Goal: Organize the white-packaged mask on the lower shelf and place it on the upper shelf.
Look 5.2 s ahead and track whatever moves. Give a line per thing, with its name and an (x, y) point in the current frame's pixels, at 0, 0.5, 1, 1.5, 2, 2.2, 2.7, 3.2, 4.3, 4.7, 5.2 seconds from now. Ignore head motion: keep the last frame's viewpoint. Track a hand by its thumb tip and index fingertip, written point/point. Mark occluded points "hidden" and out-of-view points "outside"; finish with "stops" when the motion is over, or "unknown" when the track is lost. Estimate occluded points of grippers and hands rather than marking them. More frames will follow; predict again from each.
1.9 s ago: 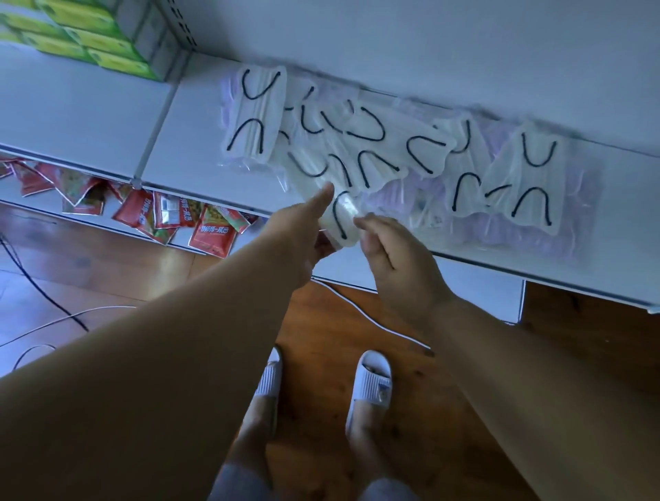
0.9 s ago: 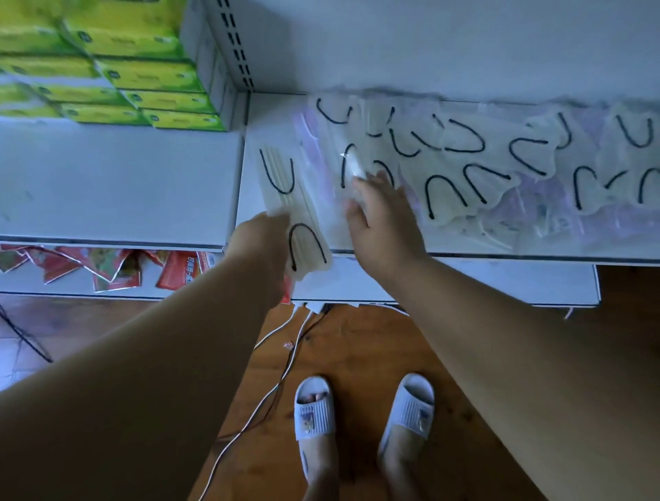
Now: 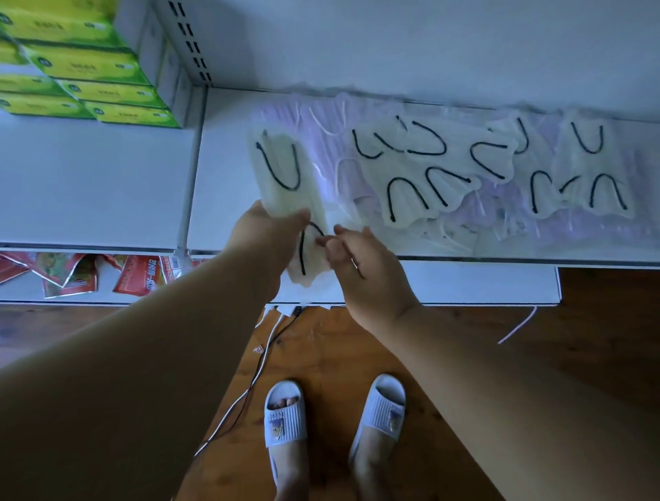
stack of white packaged masks with black ear loops: (292, 201) (338, 203) (362, 200) (373, 203) (379, 202) (381, 206) (453, 235) (533, 242) (583, 205) (622, 288) outside
left hand: (307, 199)/(300, 207) (341, 187)/(338, 207) (354, 211)/(346, 209) (358, 216)/(356, 212) (362, 210)/(357, 204) (364, 212)/(357, 209) (437, 231)/(423, 235) (498, 237)/(493, 239) (574, 189)/(531, 220) (579, 293)/(566, 293) outside
right hand: (331, 242)/(324, 257) (395, 211)/(380, 211) (425, 207)/(425, 196) (408, 205)/(401, 197) (426, 204)/(426, 199) (443, 198)/(447, 212) (477, 228)/(454, 210) (545, 212)/(535, 191) (579, 239)/(548, 222) (604, 264)/(581, 270) outside

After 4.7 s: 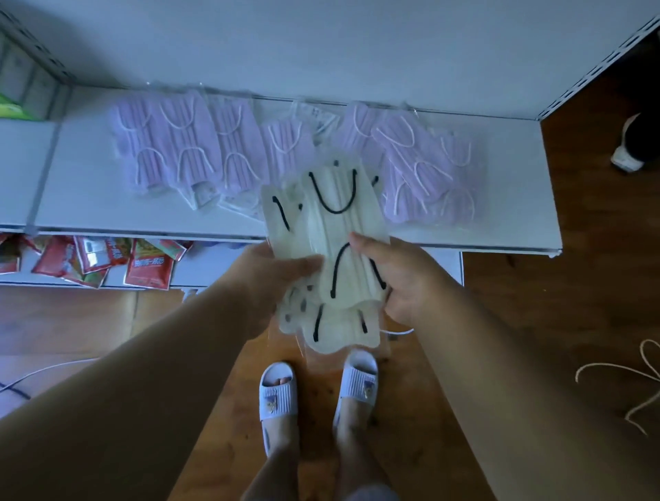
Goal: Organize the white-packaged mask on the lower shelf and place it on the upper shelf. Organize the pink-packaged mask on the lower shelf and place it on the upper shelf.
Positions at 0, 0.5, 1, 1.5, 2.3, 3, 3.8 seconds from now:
stack of white packaged masks with black ear loops: (332, 253) (412, 487) hidden hidden hidden hidden hidden
left hand: (318, 260)/(315, 261) (334, 437)/(336, 404) unknown
right hand: (345, 235)/(345, 243) (428, 411)/(430, 393) unknown

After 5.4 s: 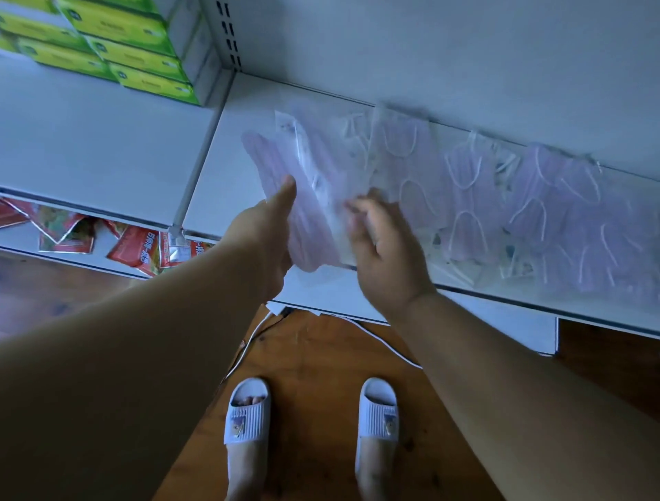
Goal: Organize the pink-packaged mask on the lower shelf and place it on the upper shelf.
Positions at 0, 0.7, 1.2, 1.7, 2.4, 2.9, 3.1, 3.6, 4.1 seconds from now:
stack of pink packaged masks: (301, 196) (362, 214) (423, 241) (506, 247) (575, 261) (573, 280) (651, 272) (614, 282) (606, 279)
left hand: (297, 179)/(304, 202) (355, 197)/(359, 217) (393, 250)/(390, 240) (461, 251)/(458, 254) (510, 260)/(503, 266) (523, 270)/(510, 275) (604, 249)/(561, 270) (560, 268)/(544, 273) (555, 276)/(526, 276)
right hand: (353, 217)/(348, 207) (393, 251)/(381, 234) (455, 252)/(466, 225) (511, 249)/(515, 217) (591, 295)/(552, 275) (608, 280)/(584, 261) (626, 314)/(582, 291) (636, 281)/(609, 265) (603, 298)/(601, 263)

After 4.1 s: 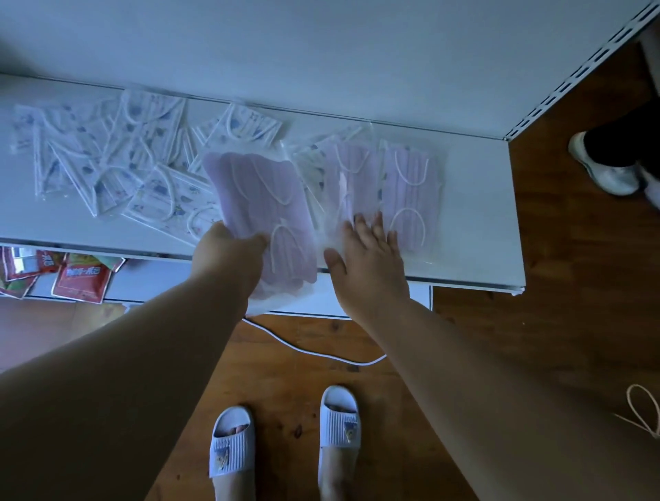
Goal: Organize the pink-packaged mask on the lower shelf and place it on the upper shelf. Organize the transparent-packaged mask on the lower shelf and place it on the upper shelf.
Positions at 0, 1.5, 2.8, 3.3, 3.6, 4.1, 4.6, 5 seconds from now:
stack of pink packaged masks: (266, 222) (268, 403) hidden hidden hidden hidden hidden hidden
left hand: (265, 230)/(250, 234) outside/(209, 445) unknown
right hand: (329, 247)/(345, 214) outside/(277, 423) unknown

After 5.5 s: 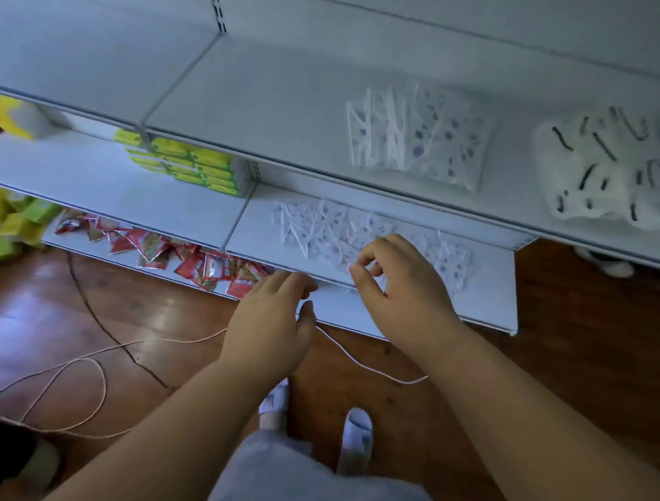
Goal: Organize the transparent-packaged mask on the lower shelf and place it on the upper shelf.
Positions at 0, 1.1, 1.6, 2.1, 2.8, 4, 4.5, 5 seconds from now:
stack of transparent packaged patterned masks: (299, 224) (293, 227) (271, 238) (275, 248) (263, 251) (253, 265) (274, 257) (273, 256)
left hand: (307, 308)/(311, 294) (260, 262)/(263, 257) unknown
right hand: (352, 266)/(359, 267) (288, 259)/(286, 235) (287, 256)/(280, 251) (288, 252)/(280, 246) (278, 246)/(274, 238) (285, 250)/(287, 251) (301, 250)/(307, 241) (298, 262)/(297, 251)

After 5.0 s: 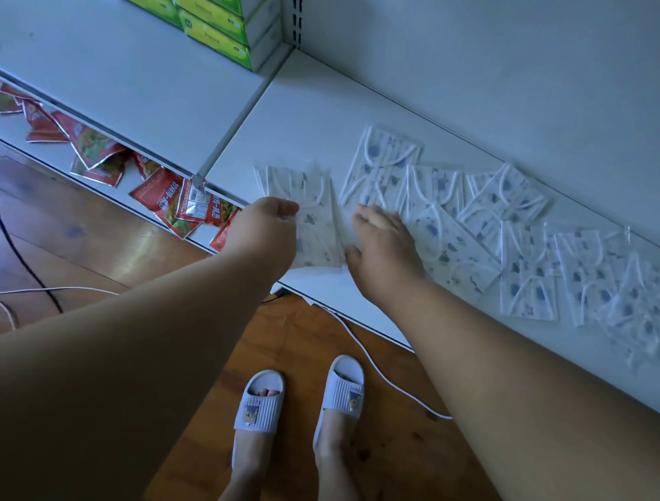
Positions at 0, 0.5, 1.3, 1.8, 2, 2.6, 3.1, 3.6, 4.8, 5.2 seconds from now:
stack of transparent packaged patterned masks: (304, 217) (338, 227) (368, 254) (369, 251) (392, 258) (400, 254) (405, 249) (417, 259) (500, 427) outside
left hand: (282, 216)/(299, 203) (308, 240)/(316, 203) (351, 254)/(343, 208) (348, 257)/(374, 243) (398, 226)/(397, 249) (374, 261)/(400, 216) (402, 231)/(402, 246) (423, 220)/(417, 250) (514, 423)/(447, 371) outside
right hand: (353, 241)/(353, 215) (384, 256)/(366, 258) (407, 266)/(413, 238) (420, 287)/(420, 257) (449, 268)/(441, 253) (437, 275)/(434, 257) (455, 279)/(453, 254) (468, 290)/(455, 273) (506, 448)/(495, 417) outside

